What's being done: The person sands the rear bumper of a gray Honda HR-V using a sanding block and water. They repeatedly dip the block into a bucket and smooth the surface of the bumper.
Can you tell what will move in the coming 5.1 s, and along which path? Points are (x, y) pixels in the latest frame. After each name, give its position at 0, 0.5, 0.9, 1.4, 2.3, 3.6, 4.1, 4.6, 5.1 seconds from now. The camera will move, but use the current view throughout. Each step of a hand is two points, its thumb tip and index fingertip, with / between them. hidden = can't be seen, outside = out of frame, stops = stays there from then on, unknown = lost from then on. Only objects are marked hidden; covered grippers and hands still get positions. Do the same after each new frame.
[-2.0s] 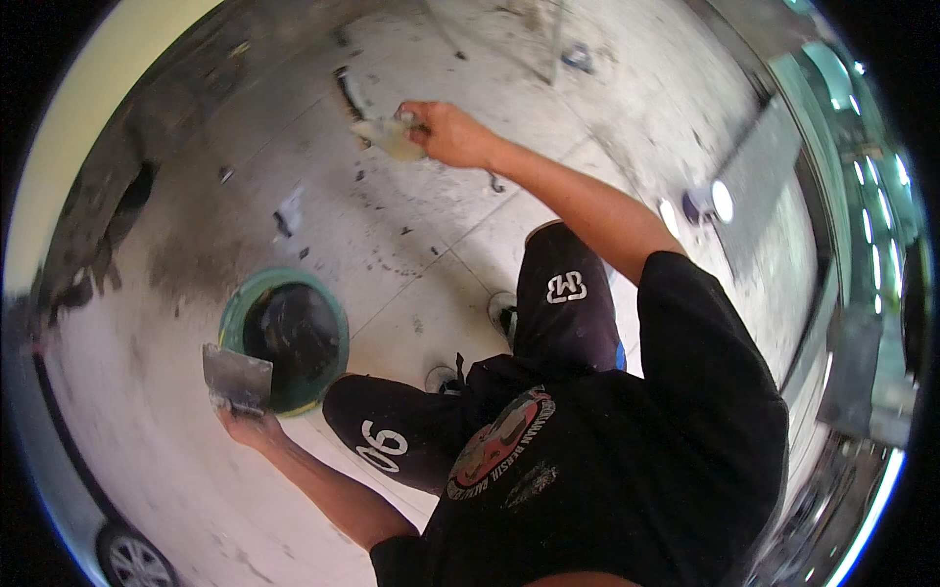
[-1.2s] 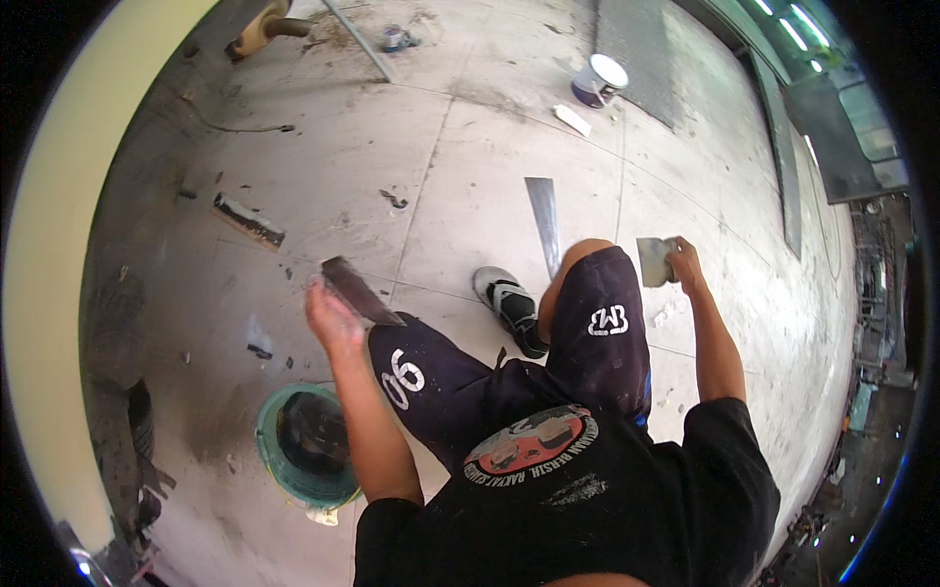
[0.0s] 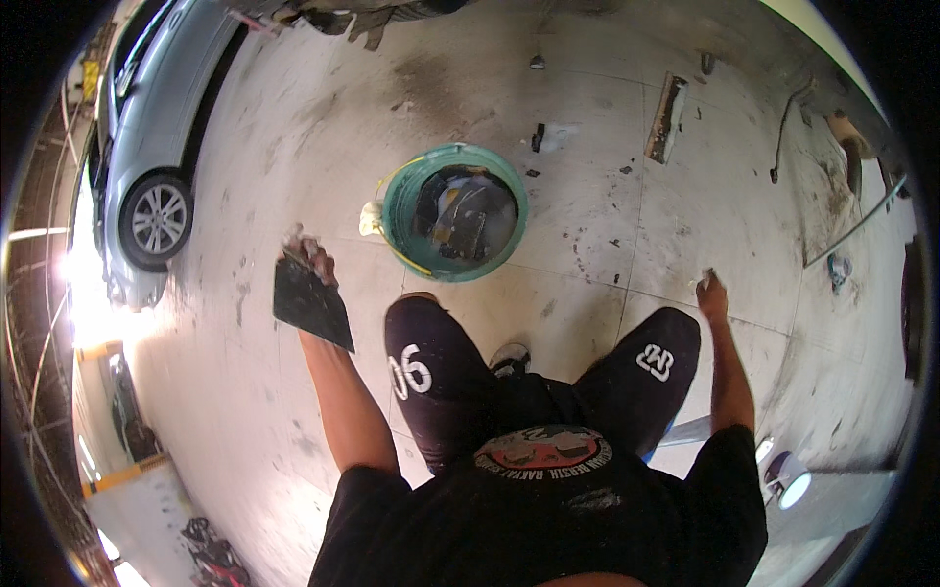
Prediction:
dark metal putty scraper: (310, 299) (303, 266) (302, 258) (282, 289) (293, 283) (403, 264) (390, 256) (373, 248) (379, 242)
small spreader coated in yellow putty: (702, 283) (468, 201) hidden hidden hidden hidden hidden hidden hidden
dark gray sandpaper block: hidden hidden hidden (499, 212) (478, 204) (430, 179) (425, 176) (399, 168) (273, 9)
left hand: (285, 253)/(299, 230) (275, 211)/(285, 188) (272, 205)/(286, 188) (256, 222)/(268, 204) (258, 221)/(273, 207) (393, 199)/(393, 185) (376, 188)/(379, 175) (354, 181)/(361, 172) (360, 176)/(367, 166)
right hand: (696, 283)/(705, 271) (463, 202)/(462, 197) (443, 203)/(456, 200) (513, 217)/(529, 210) (482, 211)/(487, 201) (438, 197)/(431, 163) (450, 186)/(427, 144) (414, 182)/(383, 147) outside

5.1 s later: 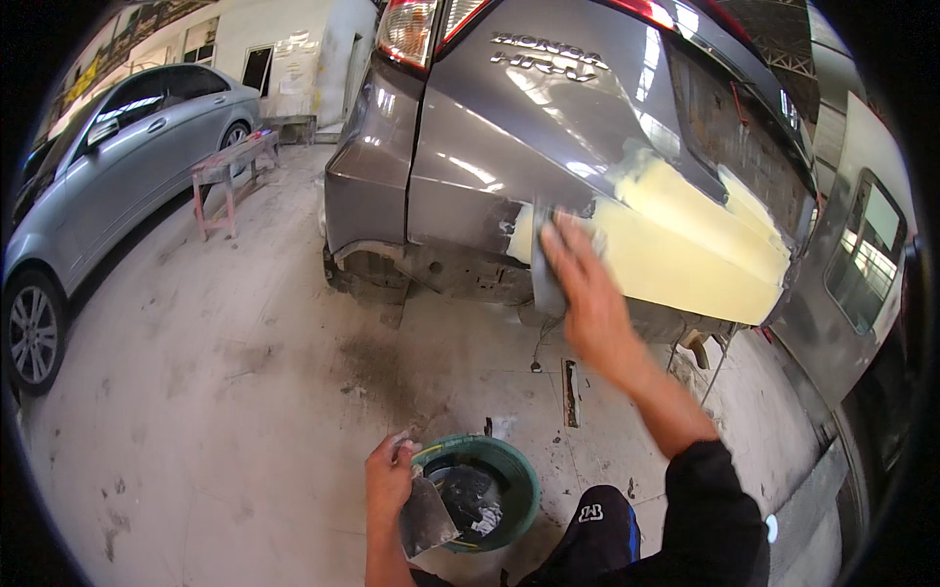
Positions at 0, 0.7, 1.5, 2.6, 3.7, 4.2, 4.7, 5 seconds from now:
dark metal putty scraper: (425, 514) (420, 495) (433, 485) stops
dark gray sandpaper block: (549, 264) (603, 128) (612, 147) (601, 153) (599, 125) (617, 151) (611, 123) (599, 120)
left hand: (407, 445)/(406, 437) (411, 433)/(412, 429) (422, 425)/(422, 422) (415, 427)/(415, 425) (424, 421)/(424, 418) stops
right hand: (577, 280)/(550, 230) (592, 145)/(570, 105) (583, 171)/(579, 120) (565, 172)/(567, 121) (570, 156)/(562, 104) (586, 176)/(582, 127) (585, 153)/(578, 102) (579, 149)/(567, 98)

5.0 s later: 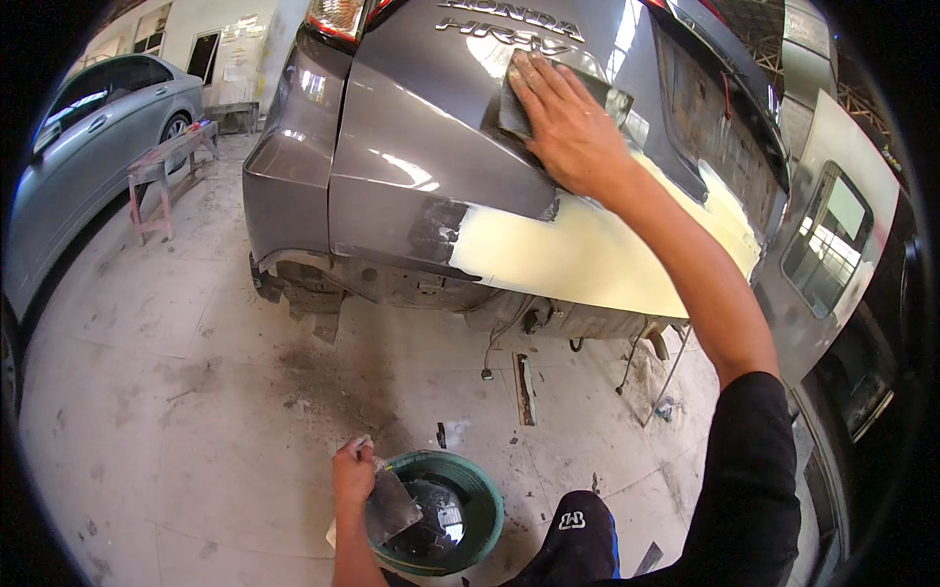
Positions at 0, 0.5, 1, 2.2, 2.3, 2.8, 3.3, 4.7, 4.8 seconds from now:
dark gray sandpaper block: (561, 103) (579, 122) (577, 106) (579, 134) (560, 108) (583, 129) (562, 114) (572, 102) (578, 110)
right hand: (534, 136)/(524, 76) (541, 149)/(535, 91) (546, 137)/(532, 77) (562, 148)/(534, 106) (544, 121)/(517, 79) (562, 142)/(540, 99) (546, 134)/(517, 90) (533, 129)/(529, 75) (536, 129)/(532, 75)

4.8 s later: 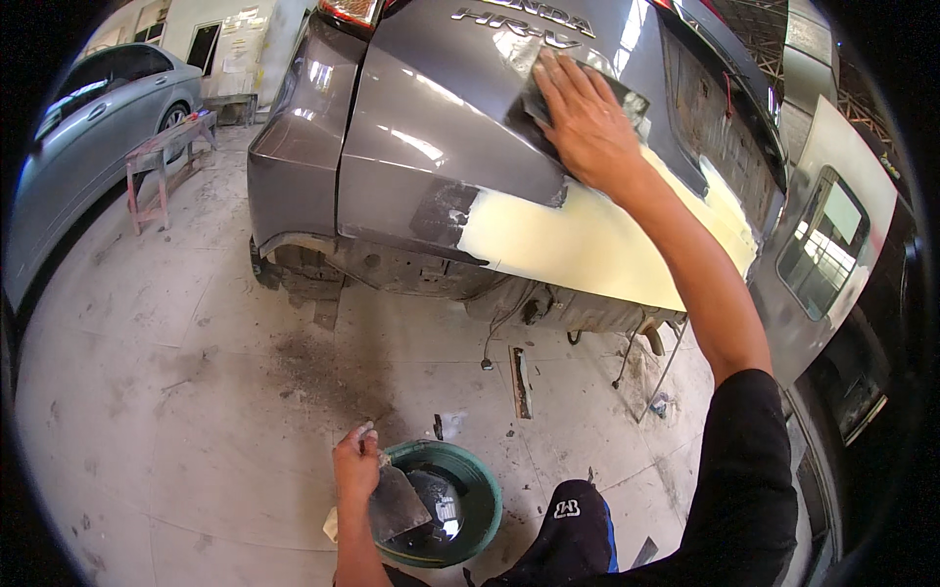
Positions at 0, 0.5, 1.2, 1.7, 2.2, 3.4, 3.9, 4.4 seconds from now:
dark gray sandpaper block: (583, 100) (589, 100) (576, 115) (575, 139) (573, 99) (563, 97) (568, 109) (584, 91)
right hand: (542, 118)/(539, 65) (575, 127)/(547, 77) (551, 155)/(535, 96) (535, 165)/(527, 107) (537, 125)/(525, 77) (547, 120)/(523, 70) (533, 135)/(526, 81) (555, 123)/(544, 68)

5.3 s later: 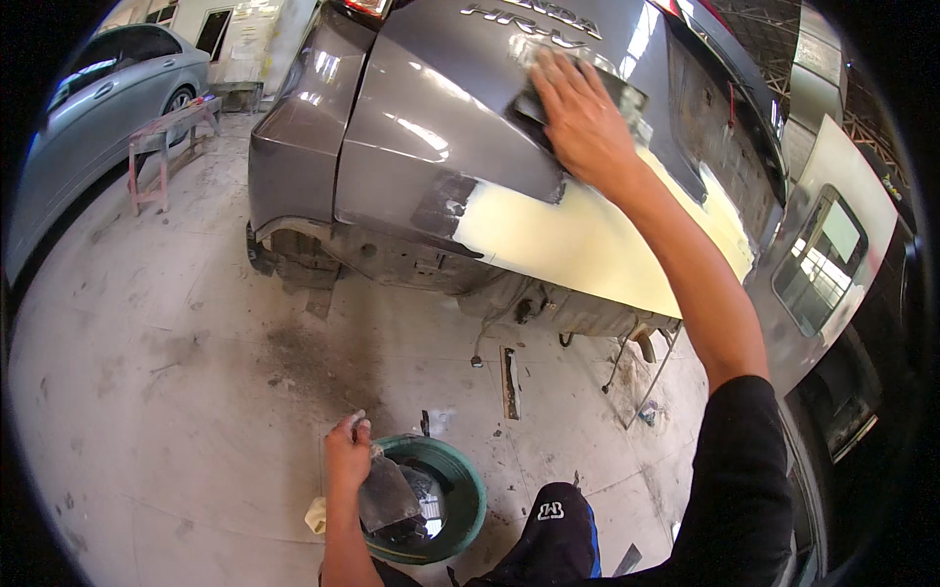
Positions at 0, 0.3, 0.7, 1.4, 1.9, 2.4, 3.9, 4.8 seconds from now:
dark gray sandpaper block: (579, 94) (607, 113) (610, 122) (600, 122) (573, 110) (566, 102) (579, 111) (585, 121)
right hand: (557, 108)/(540, 67) (584, 134)/(572, 82) (582, 149)/(568, 90) (591, 137)/(555, 95) (559, 124)/(526, 84) (555, 118)/(527, 80) (557, 120)/(539, 73) (567, 135)/(550, 87)

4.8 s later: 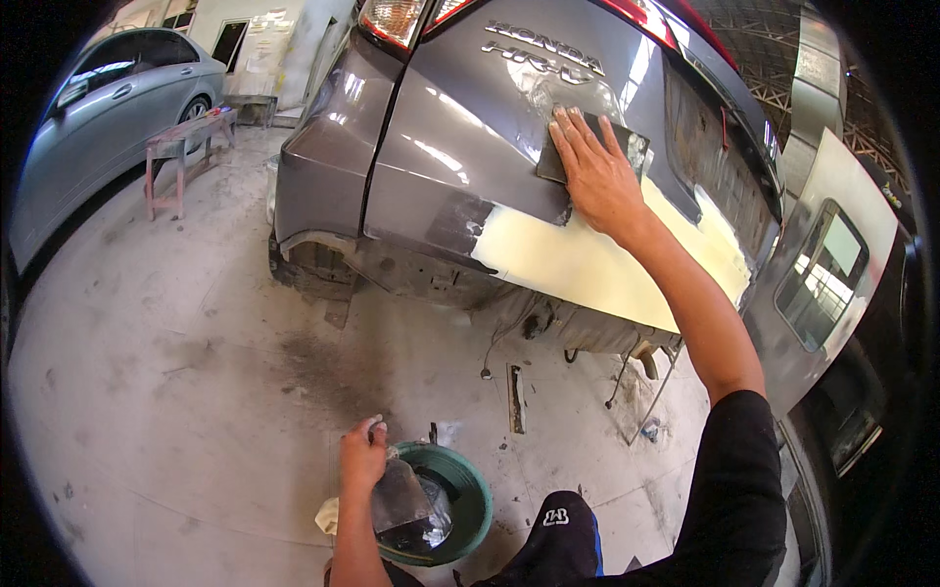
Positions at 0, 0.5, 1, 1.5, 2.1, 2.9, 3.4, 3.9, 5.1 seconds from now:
dark metal putty scraper: (398, 493) (389, 492) (356, 503) (347, 504) (364, 527) (374, 506) (377, 495) (377, 499) (400, 495)
dark gray sandpaper block: (590, 148) (566, 122) (547, 448) (533, 503) (564, 461) (659, 196) (659, 210) (680, 227) (669, 218)
left hand: (383, 427)/(378, 421) (381, 431)/(379, 425) (357, 460)/(360, 464) (351, 469)/(354, 475) (363, 481)/(370, 483) (375, 468)/(379, 469) (379, 454)/(386, 457) (381, 453)/(385, 452) (398, 455)/(400, 455)
right hand: (574, 161)/(559, 117) (548, 141)/(534, 97) (549, 473)/(540, 430) (526, 515)/(530, 482) (565, 476)/(563, 439) (650, 211)/(638, 173) (650, 226)/(643, 187) (658, 229)/(650, 192) (643, 222)/(647, 183)

